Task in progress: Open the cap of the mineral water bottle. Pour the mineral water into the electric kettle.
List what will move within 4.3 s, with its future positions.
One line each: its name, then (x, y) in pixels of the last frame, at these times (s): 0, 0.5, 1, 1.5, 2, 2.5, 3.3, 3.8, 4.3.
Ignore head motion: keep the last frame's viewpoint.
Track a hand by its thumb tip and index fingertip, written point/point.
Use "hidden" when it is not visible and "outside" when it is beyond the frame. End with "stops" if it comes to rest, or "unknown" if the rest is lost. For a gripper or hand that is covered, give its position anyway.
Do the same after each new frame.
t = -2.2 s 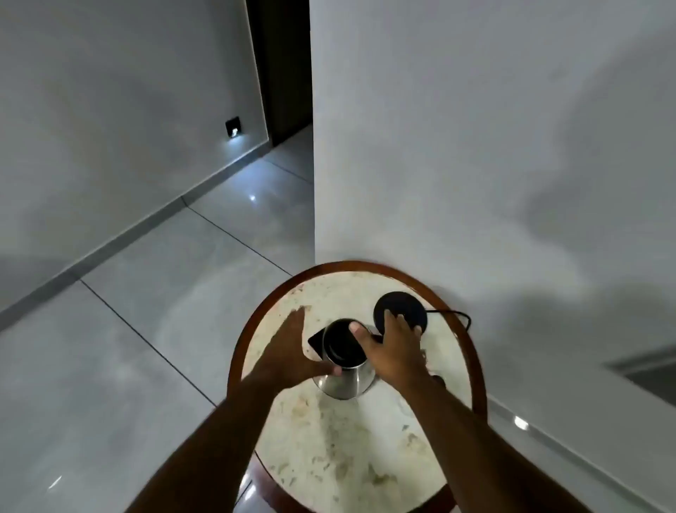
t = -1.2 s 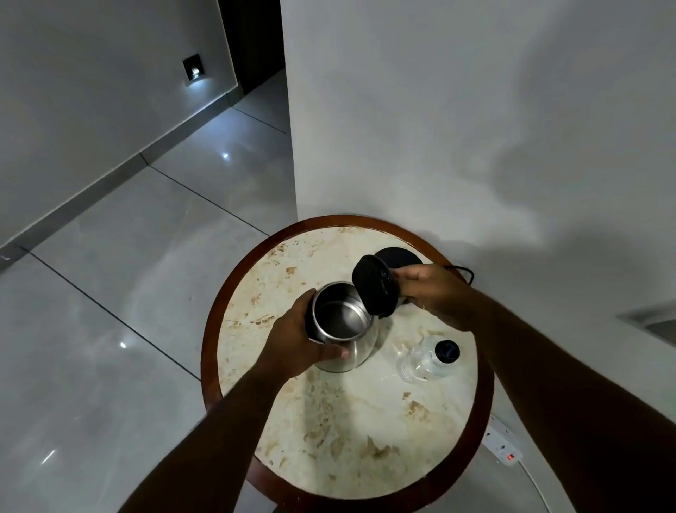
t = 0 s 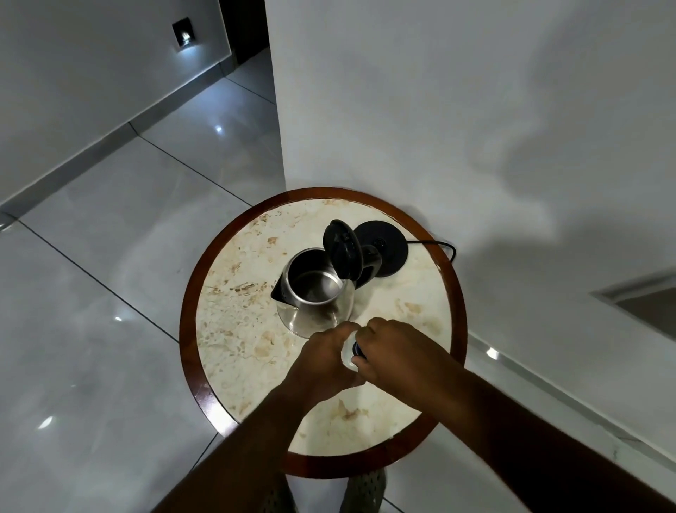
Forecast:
clear plastic water bottle: (352, 352) (353, 352) (360, 352) (364, 351) (361, 354) (341, 355) (356, 367) stops
dark blue bottle cap: (360, 348) (365, 349) (370, 350) (416, 349) (405, 355) (392, 363) stops
left hand: (366, 376)/(364, 341) (366, 379)/(369, 350) (368, 376)/(377, 344) (377, 383)/(377, 335) (370, 383)/(366, 331) (302, 309)/(278, 256) (309, 307)/(299, 255) stops
right hand: (359, 353)/(365, 344) (371, 347)/(345, 337) (374, 350)/(364, 337) (418, 356)/(415, 346) (348, 391)/(368, 330) (322, 379)/(336, 352) (322, 341)/(333, 351) (321, 335)/(325, 349) (322, 338)/(327, 351)

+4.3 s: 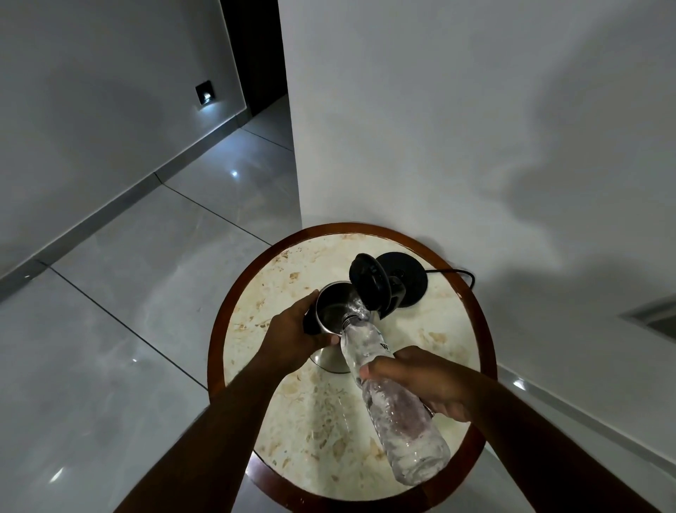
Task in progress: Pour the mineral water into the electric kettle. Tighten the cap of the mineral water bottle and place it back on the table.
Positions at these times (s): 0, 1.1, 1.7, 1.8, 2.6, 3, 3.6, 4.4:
clear plastic water bottle: (392, 402) (358, 376) (386, 379) (401, 380) (419, 376) (426, 375) stops
dark blue bottle cap: (426, 394) (426, 394) (455, 384) (459, 382) (454, 374) (451, 369) (450, 369) (445, 369)
left hand: (336, 340)/(322, 290) (380, 393)/(361, 354) (412, 402)/(397, 362) (426, 404)/(412, 362) (452, 396)/(440, 358) (450, 399)/(442, 352) (452, 397)/(443, 353) (439, 397)/(449, 360)
right hand: (357, 370)/(361, 383) (351, 410)/(356, 363) (422, 404)/(422, 396) (446, 384)/(449, 374) (435, 367)/(426, 351) (474, 398)/(459, 370) (454, 382)/(434, 346) (439, 375)/(433, 344)

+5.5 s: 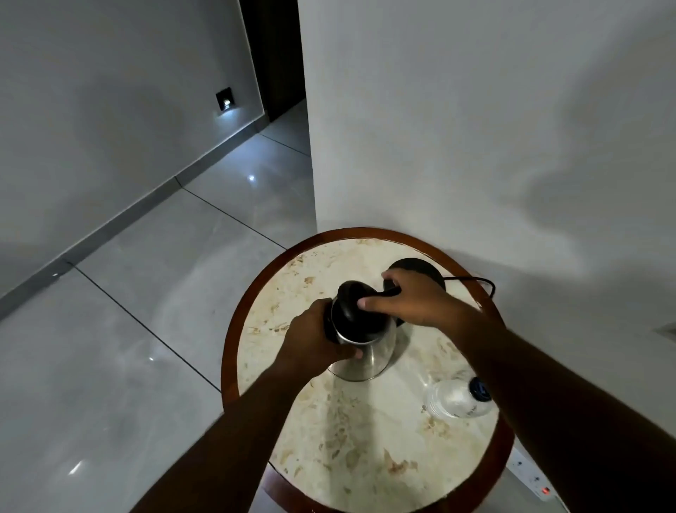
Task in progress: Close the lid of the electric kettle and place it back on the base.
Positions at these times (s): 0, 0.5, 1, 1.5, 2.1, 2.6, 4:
stainless steel electric kettle: (361, 332) (363, 333) (375, 313) (431, 262) (434, 266) stops
left hand: (362, 357)/(341, 307) (360, 355)/(335, 301) (384, 330)/(368, 269) (442, 271)/(433, 212) (436, 272)/(427, 219) (444, 267)/(427, 213) (423, 270)/(397, 234)
right hand: (359, 302)/(381, 276) (356, 315)/(374, 279) (420, 298)/(412, 284) (479, 254)/(475, 238) (475, 259)/(481, 245) (467, 274)/(494, 234) (468, 269)/(486, 239)

